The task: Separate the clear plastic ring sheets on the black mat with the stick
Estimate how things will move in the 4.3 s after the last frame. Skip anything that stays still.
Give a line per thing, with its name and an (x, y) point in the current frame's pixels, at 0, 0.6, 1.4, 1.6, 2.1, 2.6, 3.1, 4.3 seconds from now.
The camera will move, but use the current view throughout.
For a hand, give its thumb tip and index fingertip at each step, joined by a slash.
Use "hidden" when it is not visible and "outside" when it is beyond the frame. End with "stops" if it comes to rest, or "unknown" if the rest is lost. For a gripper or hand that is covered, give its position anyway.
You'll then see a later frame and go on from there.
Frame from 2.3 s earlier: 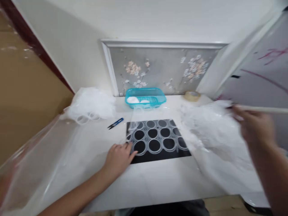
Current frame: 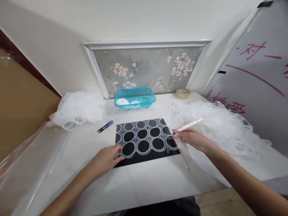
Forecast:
white stick tool: (188, 125) (197, 122) (127, 142) (129, 142) (127, 144) (127, 168) (143, 147) (143, 159)
clear plastic ring sheet: (144, 138) (142, 136) (141, 143) (139, 144) (140, 146) (141, 146) (138, 147) (141, 144)
left hand: (123, 156)/(121, 155) (125, 159)/(129, 156) (116, 179)/(116, 165) (117, 182)/(119, 170) (118, 181)/(120, 171) (118, 181)/(120, 169) (122, 182)/(123, 169) (134, 180)/(133, 166)
right hand: (176, 131)/(173, 133) (183, 125)/(181, 125) (118, 156)/(116, 157) (119, 157)/(118, 157) (119, 159)/(118, 159) (119, 168)/(116, 172) (132, 153)/(131, 156) (134, 161)/(129, 163)

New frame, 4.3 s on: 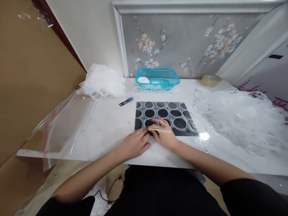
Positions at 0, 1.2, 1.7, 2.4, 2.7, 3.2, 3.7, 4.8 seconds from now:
white stick tool: (160, 130) (175, 114) (174, 113) (176, 115) (186, 110) (178, 117) (178, 118) (223, 100)
clear plastic ring sheet: (163, 116) (165, 114) (163, 115) (166, 108) (166, 108) (164, 112) stops
bunch of separated clear plastic rings: hidden hidden hidden (163, 120) (174, 120) hidden hidden hidden
left hand: (151, 145)/(149, 135) (152, 126)/(149, 126) (130, 99)/(127, 103) (160, 123)/(160, 125) (160, 128)/(161, 123) (162, 139)/(161, 135) (162, 140)/(161, 135) (159, 141)/(161, 136)
right hand: (151, 131)/(146, 132) (161, 121)/(160, 123) (161, 122)/(160, 122) (169, 114)/(168, 116) (185, 109)/(180, 112) (164, 124)/(162, 125) (164, 125)/(162, 125) (196, 99)/(193, 102)

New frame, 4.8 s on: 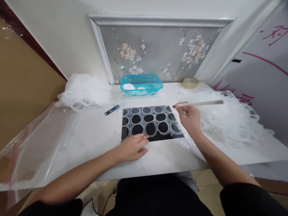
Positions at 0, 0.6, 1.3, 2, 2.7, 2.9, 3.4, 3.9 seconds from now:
white stick tool: (199, 104) (184, 117) (173, 125) (200, 106) (193, 125) (192, 125) (193, 124) (200, 105)
clear plastic ring sheet: (149, 121) (149, 116) (150, 119) (151, 118) (151, 118) (152, 118) (150, 119) (152, 112)
bunch of separated clear plastic rings: hidden (172, 129) hidden hidden hidden hidden hidden (185, 114)
left hand: (148, 150)/(149, 144) (165, 132)/(166, 127) (163, 146)/(163, 139) (163, 147)/(163, 140) (180, 148)/(177, 138) (179, 147)/(176, 137) (176, 148)/(175, 138) (176, 114)/(174, 112)
right hand: (176, 105)/(175, 107) (186, 111)/(185, 113) (165, 129)/(163, 129) (186, 109)/(180, 109) (180, 127)/(177, 130) (179, 127)/(177, 129) (191, 117)/(187, 117) (191, 104)/(190, 106)

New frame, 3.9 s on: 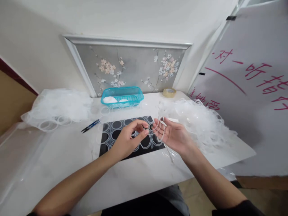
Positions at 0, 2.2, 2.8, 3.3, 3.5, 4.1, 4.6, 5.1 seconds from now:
white stick tool: (170, 120) hidden (149, 127) (149, 128) (149, 128) (176, 103) (137, 111) (142, 99)
clear plastic ring sheet: (126, 131) (128, 130) (127, 132) (127, 132) (127, 132) (128, 133) (114, 147) (114, 147)
bunch of separated clear plastic rings: (158, 130) hidden hidden hidden hidden hidden (124, 130) (118, 123)
left hand: (148, 131)/(148, 128) (144, 153)/(142, 138) (144, 160)/(143, 142) (144, 160)/(143, 142) (144, 160)/(143, 141) (140, 159)/(141, 143) (112, 123)/(114, 119) (109, 106)/(125, 104)

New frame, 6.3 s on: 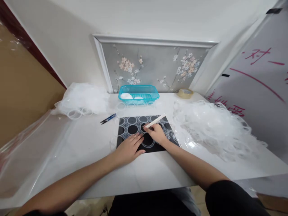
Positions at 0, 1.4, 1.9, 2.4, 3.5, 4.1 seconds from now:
white stick tool: (154, 122) (162, 114) (171, 117) (160, 121) (143, 125) (145, 120)
bunch of separated clear plastic rings: hidden hidden (160, 126) (153, 129) hidden hidden
left hand: (146, 151)/(145, 139) (145, 152)/(143, 138) (145, 152)/(143, 138) (145, 151)/(142, 139) (144, 153)/(136, 139) (145, 152)/(137, 140)
right hand: (145, 128)/(143, 128) (157, 116)/(157, 117) (161, 118)/(162, 119) (158, 122)/(158, 122) (132, 133)/(131, 134) (140, 120)/(137, 120)

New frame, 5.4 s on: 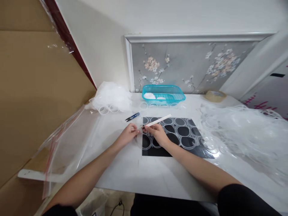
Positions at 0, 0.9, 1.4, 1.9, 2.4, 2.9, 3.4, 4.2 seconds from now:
white stick tool: (158, 121) (154, 123) (153, 123) (154, 123) (155, 123) (156, 125) (154, 125) (193, 103)
left hand: (139, 130)/(136, 129) (140, 133)/(137, 125) (140, 134)/(137, 125) (141, 133)/(138, 125) (142, 132)/(138, 124) (143, 131)/(138, 125) (143, 132)/(140, 123) (139, 129)/(136, 122)
right hand: (145, 127)/(143, 129) (142, 128)/(143, 133) (142, 129)/(143, 133) (142, 130)/(141, 133) (143, 129)/(142, 134) (143, 130)/(141, 133) (143, 131)/(141, 134) (175, 106)/(176, 108)

